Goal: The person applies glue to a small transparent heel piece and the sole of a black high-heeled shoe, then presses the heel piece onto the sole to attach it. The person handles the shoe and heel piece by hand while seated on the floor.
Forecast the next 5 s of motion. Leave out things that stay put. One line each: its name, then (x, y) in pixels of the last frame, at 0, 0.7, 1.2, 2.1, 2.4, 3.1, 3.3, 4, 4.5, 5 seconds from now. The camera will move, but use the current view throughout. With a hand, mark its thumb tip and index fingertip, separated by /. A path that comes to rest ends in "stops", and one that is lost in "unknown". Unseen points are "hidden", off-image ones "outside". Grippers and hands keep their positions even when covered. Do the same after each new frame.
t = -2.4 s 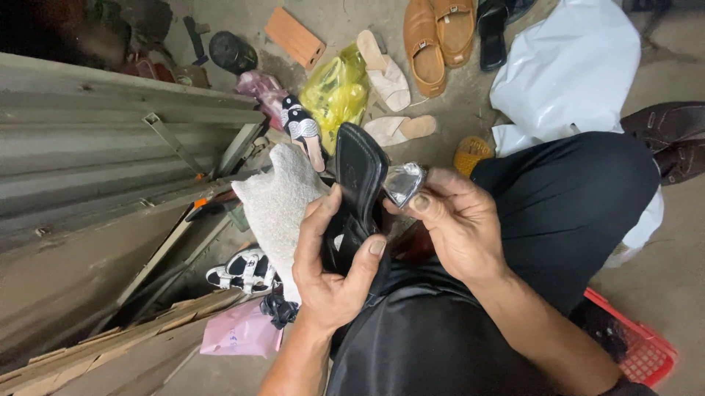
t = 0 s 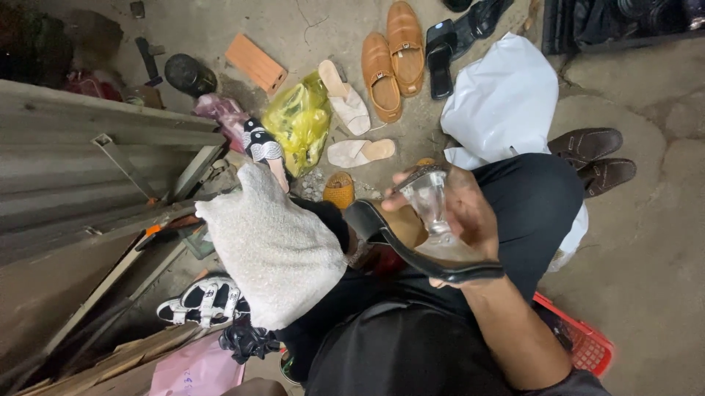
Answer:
black high-heeled mule shoe: (405, 244) (363, 261) (330, 251) (295, 229) (300, 224) (311, 207) (311, 206) (452, 170) (480, 187) (481, 208)
transparent heel piece: (432, 209) (370, 276) (359, 276) (362, 251) (365, 242) (363, 220) (363, 219) (407, 214) (421, 224) (414, 239)
right hand: (458, 171)/(397, 184) (372, 298)/(375, 214) (354, 300)/(366, 228) (365, 331)/(375, 211) (358, 319)/(371, 205) (356, 256)/(361, 188) (353, 253)/(357, 188) (435, 247)/(398, 183) (453, 261)/(416, 188) (456, 286)/(411, 204)

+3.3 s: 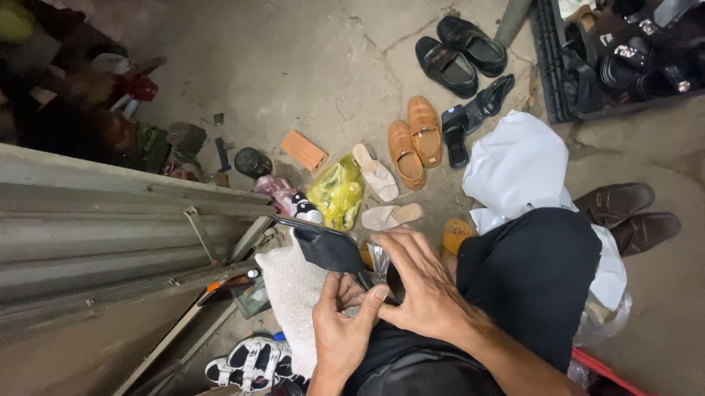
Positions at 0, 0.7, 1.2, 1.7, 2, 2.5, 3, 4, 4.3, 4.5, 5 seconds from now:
black high-heeled mule shoe: (337, 253) (441, 218) (459, 229) (460, 244) (453, 243) (374, 239) (339, 258) (358, 281) (382, 279) (380, 286) (377, 288)
transparent heel piece: (379, 263) (409, 254) (418, 259) (410, 270) (408, 266) (394, 273) (384, 279) (386, 296) (395, 276) (383, 276) (376, 276)
left hand: (382, 287)/(354, 297) (417, 306)/(414, 276) (425, 311)/(419, 280) (423, 323)/(417, 289) (409, 321)/(406, 287) (403, 311)/(366, 258) (370, 285)/(369, 270) (353, 302)/(386, 291) (380, 306)/(352, 270) (400, 313)/(357, 273) (399, 308)/(353, 273)
right hand: (372, 293)/(372, 237) (430, 278)/(404, 232) (441, 285)/(414, 233) (439, 301)/(408, 244) (423, 309)/(405, 233) (376, 281)/(401, 231) (371, 298)/(376, 238) (380, 352)/(392, 250) (382, 315)/(403, 235) (370, 314)/(396, 236) (385, 306)/(386, 242)

